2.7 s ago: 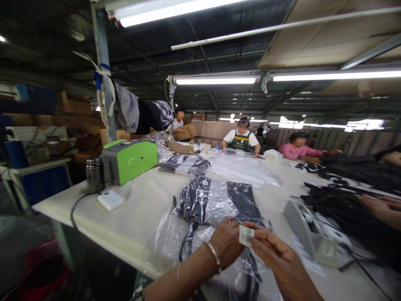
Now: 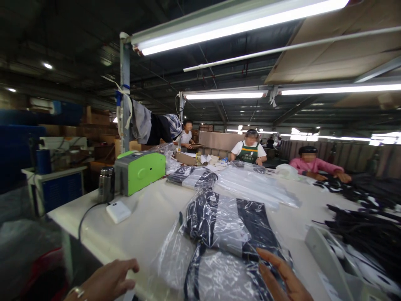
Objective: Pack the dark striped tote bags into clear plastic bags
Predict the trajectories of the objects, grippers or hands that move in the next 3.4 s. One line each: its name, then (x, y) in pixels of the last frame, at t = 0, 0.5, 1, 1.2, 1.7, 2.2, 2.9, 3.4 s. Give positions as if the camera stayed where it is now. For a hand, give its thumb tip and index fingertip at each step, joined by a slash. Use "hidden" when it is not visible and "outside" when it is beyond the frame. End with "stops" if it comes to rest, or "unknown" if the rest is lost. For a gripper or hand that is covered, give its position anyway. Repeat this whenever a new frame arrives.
clear plastic bag: (222, 251) (222, 251) (224, 242) (227, 240) (225, 235) (225, 237) (221, 243) (222, 239)
left hand: (132, 276)/(137, 269) (176, 247)/(182, 236) (220, 242)/(222, 223) (221, 229)/(222, 211) (207, 209)/(203, 200) (203, 211)/(200, 204) (194, 216)/(185, 208) (198, 213)/(191, 216)

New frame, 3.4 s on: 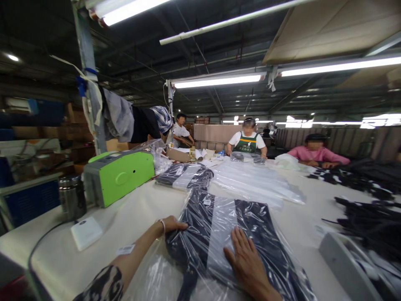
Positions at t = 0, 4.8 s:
dark striped tote bag: (224, 237) (240, 250)
clear plastic bag: (219, 255) (236, 300)
left hand: (189, 226)/(180, 229) outside

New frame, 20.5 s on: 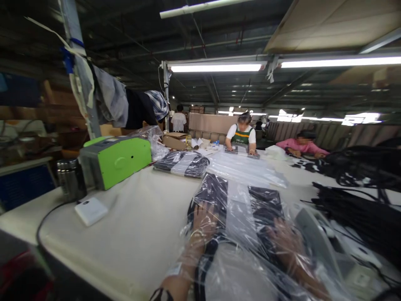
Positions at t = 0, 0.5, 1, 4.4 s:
clear plastic bag: (238, 242) (240, 256) (245, 263) (237, 258)
left hand: (216, 216)/(214, 206) (227, 242)/(221, 224) (196, 275)/(197, 247) unknown

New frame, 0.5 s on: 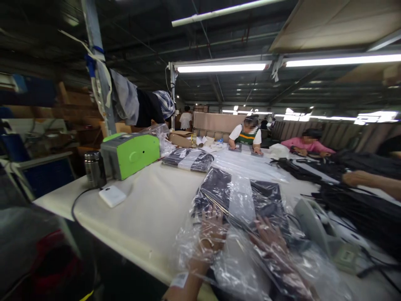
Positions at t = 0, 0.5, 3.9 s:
left hand: (228, 223)/(223, 209) (201, 247)/(202, 226) unknown
right hand: (248, 236)/(246, 222) (216, 226)/(214, 209) (220, 296)/(219, 277)

